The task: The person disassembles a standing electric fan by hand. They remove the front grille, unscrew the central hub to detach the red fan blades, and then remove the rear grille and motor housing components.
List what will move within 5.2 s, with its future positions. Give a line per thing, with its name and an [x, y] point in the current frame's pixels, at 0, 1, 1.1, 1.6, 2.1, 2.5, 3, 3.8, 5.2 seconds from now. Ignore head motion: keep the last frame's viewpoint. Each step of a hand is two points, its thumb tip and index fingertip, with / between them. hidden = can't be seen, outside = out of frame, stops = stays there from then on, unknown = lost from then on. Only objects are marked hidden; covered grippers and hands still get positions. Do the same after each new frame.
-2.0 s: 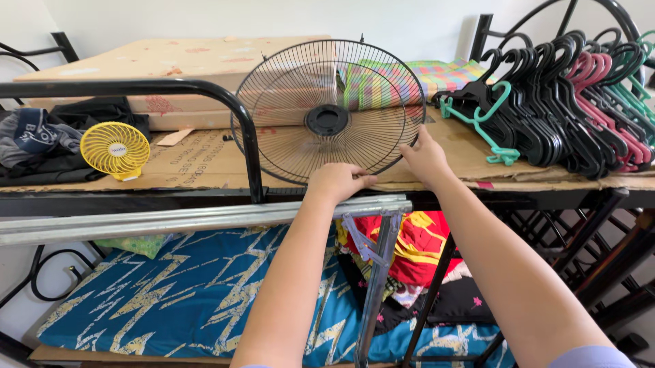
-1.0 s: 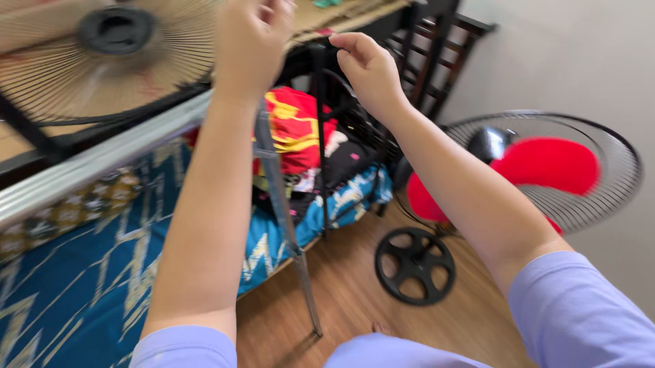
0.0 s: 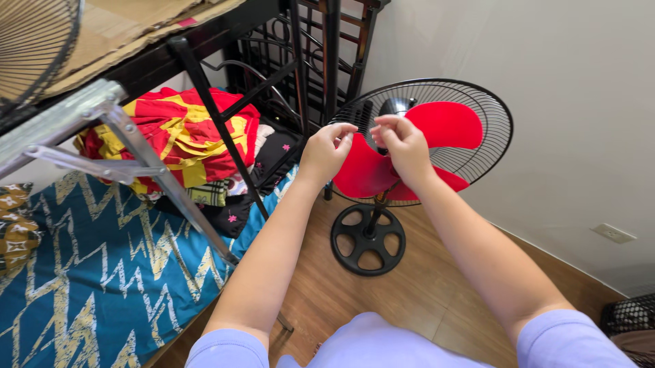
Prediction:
red three-blade fan propeller: [404, 158] [415, 153] [419, 155] [442, 151] [446, 151] [443, 149] [437, 142] [418, 139] [408, 137]
left hand: [351, 135]/[354, 128] [414, 112]/[405, 111] [415, 114]/[407, 113] [416, 113]/[407, 113] [414, 116]/[405, 115] [415, 115]/[406, 115] [396, 105]/[400, 93] [399, 103]/[391, 106] [396, 106]/[389, 108]
right hand: [385, 127]/[377, 121] [398, 167]/[395, 176] [394, 167]/[392, 180] [397, 169]/[400, 182] [402, 168]/[394, 183] [401, 169]/[389, 182] [390, 179]/[389, 177] [405, 162]/[386, 174] [398, 164]/[400, 181]

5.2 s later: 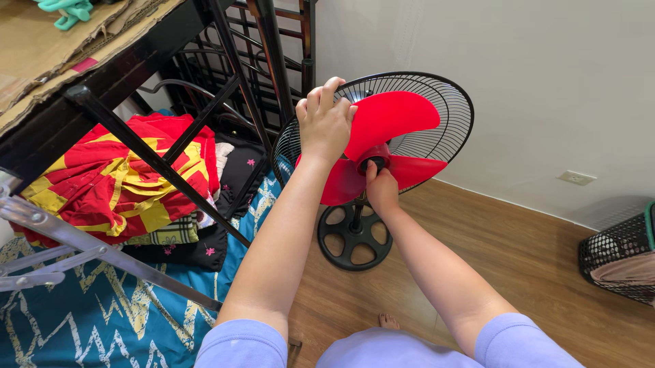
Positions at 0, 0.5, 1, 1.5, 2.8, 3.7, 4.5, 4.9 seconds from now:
left hand: [354, 108]/[347, 111] [355, 112]/[347, 113] [353, 113]/[346, 115] [352, 113]/[344, 115] [342, 114]/[350, 101] [348, 105]/[343, 101] [345, 104]/[351, 94] [344, 105]/[351, 95]
right hand: [370, 161]/[375, 177] [371, 163]/[374, 177] [384, 162]/[363, 173] [370, 165]/[380, 170] [366, 166]/[377, 168] stops

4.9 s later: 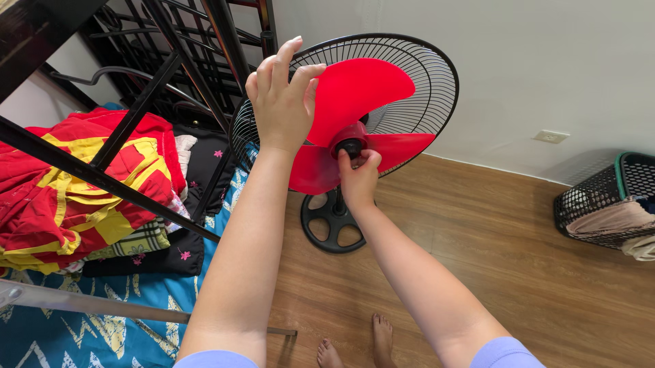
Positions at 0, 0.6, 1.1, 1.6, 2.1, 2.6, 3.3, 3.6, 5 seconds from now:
right hand: [342, 150]/[360, 152] [346, 149]/[358, 155] [355, 147]/[352, 158] [348, 153]/[360, 156] [342, 157]/[362, 148] [347, 152]/[362, 150] [346, 153]/[361, 152] [358, 153]/[357, 158] [340, 158]/[362, 151]

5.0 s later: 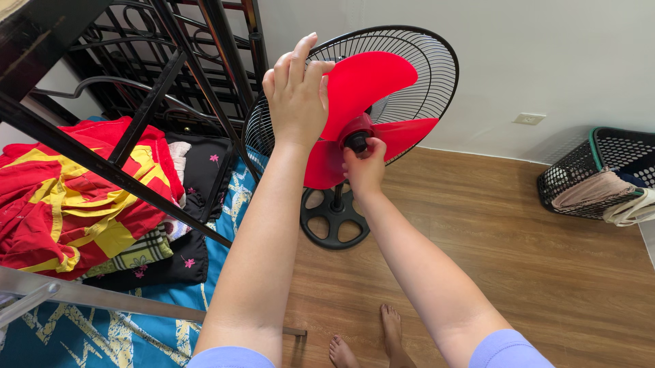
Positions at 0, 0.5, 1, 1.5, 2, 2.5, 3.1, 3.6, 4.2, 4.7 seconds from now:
black round blade hub cap: [357, 141] [358, 142] [357, 142] [360, 142] [358, 141] [359, 141] [359, 142] [360, 142] [360, 142] [364, 156]
right hand: [346, 148]/[365, 140] [349, 146]/[366, 141] [349, 149]/[368, 138] [347, 144]/[369, 139] [373, 137]/[363, 150] [361, 139]/[363, 148] [363, 139]/[362, 153] [363, 141]/[362, 154] [355, 144]/[369, 146] [379, 150]/[359, 162]

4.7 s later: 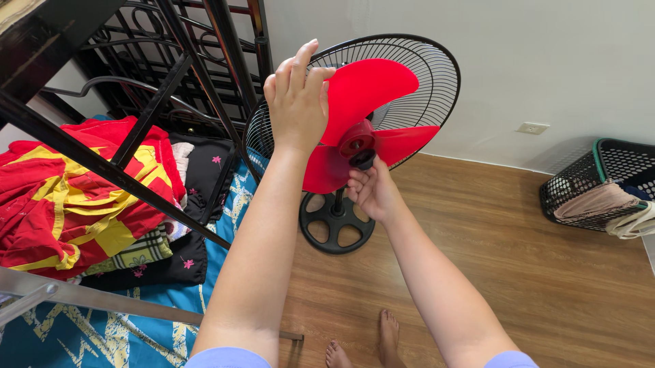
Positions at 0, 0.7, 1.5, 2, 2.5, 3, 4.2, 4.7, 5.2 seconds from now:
black round blade hub cap: [362, 159] [390, 169] [394, 146] [362, 137] [150, 199] hidden hidden hidden hidden
left hand: [324, 84]/[329, 73] [324, 87]/[327, 75] [326, 99]/[328, 72] [300, 123]/[293, 105] [124, 185]/[104, 167] outside outside outside outside
right hand: [378, 154]/[357, 165] [396, 169]/[383, 169] [396, 141]/[381, 145] [355, 131]/[335, 136] [185, 128]/[163, 157] outside outside outside outside

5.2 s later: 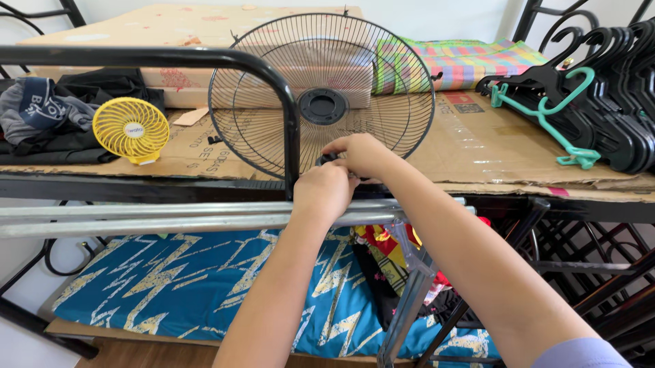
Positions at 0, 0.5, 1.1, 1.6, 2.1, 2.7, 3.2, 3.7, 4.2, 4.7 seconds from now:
black wire front fan grille: [321, 102] [315, 116] [315, 116] [315, 116] hidden hidden hidden hidden hidden hidden
left hand: [355, 180]/[344, 180] [360, 174]/[350, 176] [460, 182]/[459, 164] outside outside outside outside outside outside outside
right hand: [333, 167]/[326, 151] [347, 156]/[345, 143] [475, 145]/[473, 146] outside outside outside outside outside outside outside

